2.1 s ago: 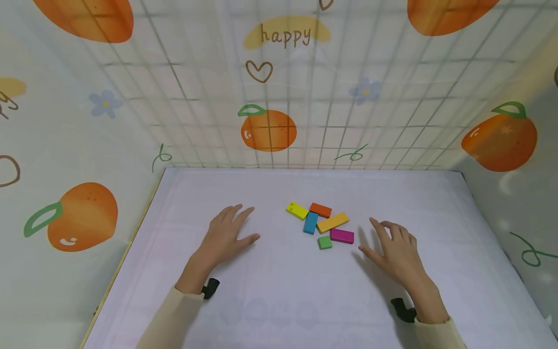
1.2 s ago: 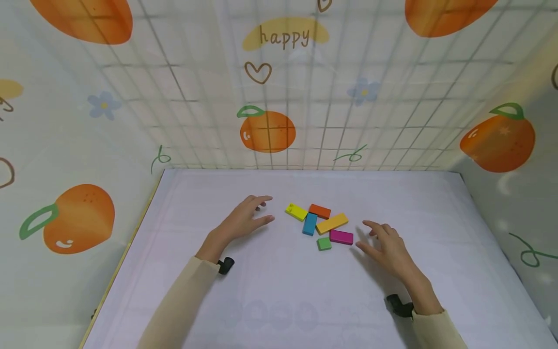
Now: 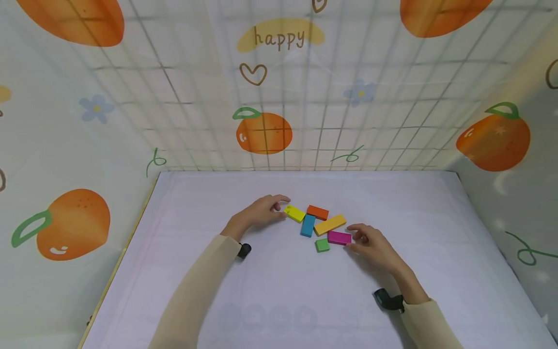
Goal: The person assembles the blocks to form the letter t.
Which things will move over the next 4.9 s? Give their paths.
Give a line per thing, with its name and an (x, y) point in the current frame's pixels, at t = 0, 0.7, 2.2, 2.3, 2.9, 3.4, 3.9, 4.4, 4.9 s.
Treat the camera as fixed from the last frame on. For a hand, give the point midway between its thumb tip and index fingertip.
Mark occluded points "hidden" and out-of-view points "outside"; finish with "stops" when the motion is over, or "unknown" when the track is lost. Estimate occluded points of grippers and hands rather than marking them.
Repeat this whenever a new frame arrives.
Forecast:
yellow block: (295, 213) (295, 214) (295, 215) (294, 214) (289, 214) (279, 217) (267, 221) (260, 227) (257, 232)
magenta block: (339, 238) (340, 238) (340, 239) (341, 239) (345, 235) (343, 232) (339, 228) (335, 227) (333, 226)
left hand: (286, 209) (289, 211) (287, 213) (287, 213) (280, 213) (271, 217) (259, 222) (253, 229) (250, 233)
right hand: (345, 237) (344, 239) (345, 238) (345, 238) (350, 236) (348, 232) (344, 229) (340, 227) (337, 227)

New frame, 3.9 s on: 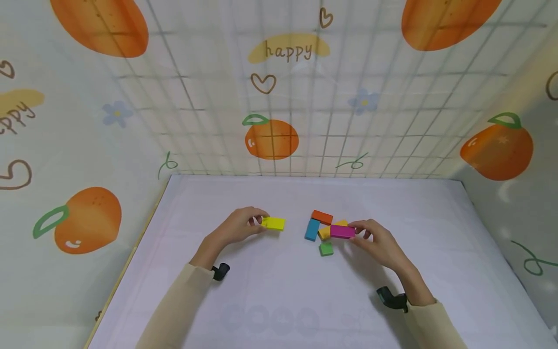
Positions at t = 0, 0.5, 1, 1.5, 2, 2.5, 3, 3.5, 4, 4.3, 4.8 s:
yellow block: (273, 223) (266, 229) (263, 233) stops
magenta block: (343, 232) (339, 230) (337, 229) (335, 229) (328, 230) (318, 230) (308, 231) (297, 232) (291, 234) (287, 234) (285, 237)
left hand: (265, 224) (259, 230) (256, 235) stops
right hand: (348, 232) (344, 230) (341, 230) (340, 230) (332, 231) (323, 233) (312, 234) (301, 233) (294, 234) (291, 234) (289, 236)

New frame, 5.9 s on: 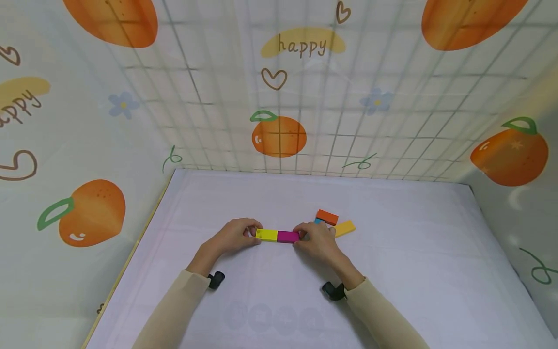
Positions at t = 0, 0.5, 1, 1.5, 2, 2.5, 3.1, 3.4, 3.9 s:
right hand: (292, 238) (302, 233) (313, 232) (319, 229) stops

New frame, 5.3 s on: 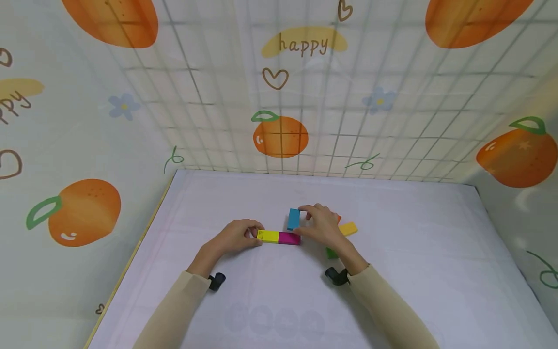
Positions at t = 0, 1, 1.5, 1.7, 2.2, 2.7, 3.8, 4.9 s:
blue block: (294, 219) (281, 220) stops
right hand: (294, 220) (281, 220) (281, 220) (281, 220) (280, 221) (281, 220) (308, 225) (341, 232)

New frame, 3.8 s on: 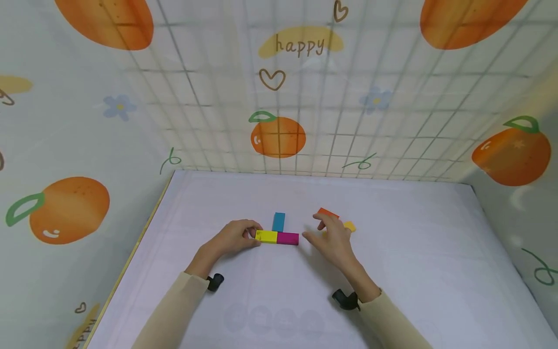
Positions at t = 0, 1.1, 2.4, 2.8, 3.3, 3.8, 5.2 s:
long light-orange block: (349, 226) (339, 232) (339, 229) (336, 230) (324, 234) (312, 239) (288, 248)
right hand: (306, 224) (339, 232) (337, 230) (335, 230) (322, 234) (311, 238) (285, 249)

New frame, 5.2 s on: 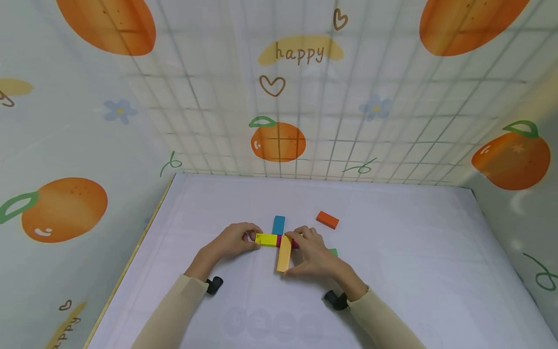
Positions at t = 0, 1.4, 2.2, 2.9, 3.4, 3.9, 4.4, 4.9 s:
long light-orange block: (284, 254) (275, 263) stops
right hand: (282, 254) (272, 263) (272, 264) (274, 261) (289, 253) (302, 251) (319, 251) (329, 253)

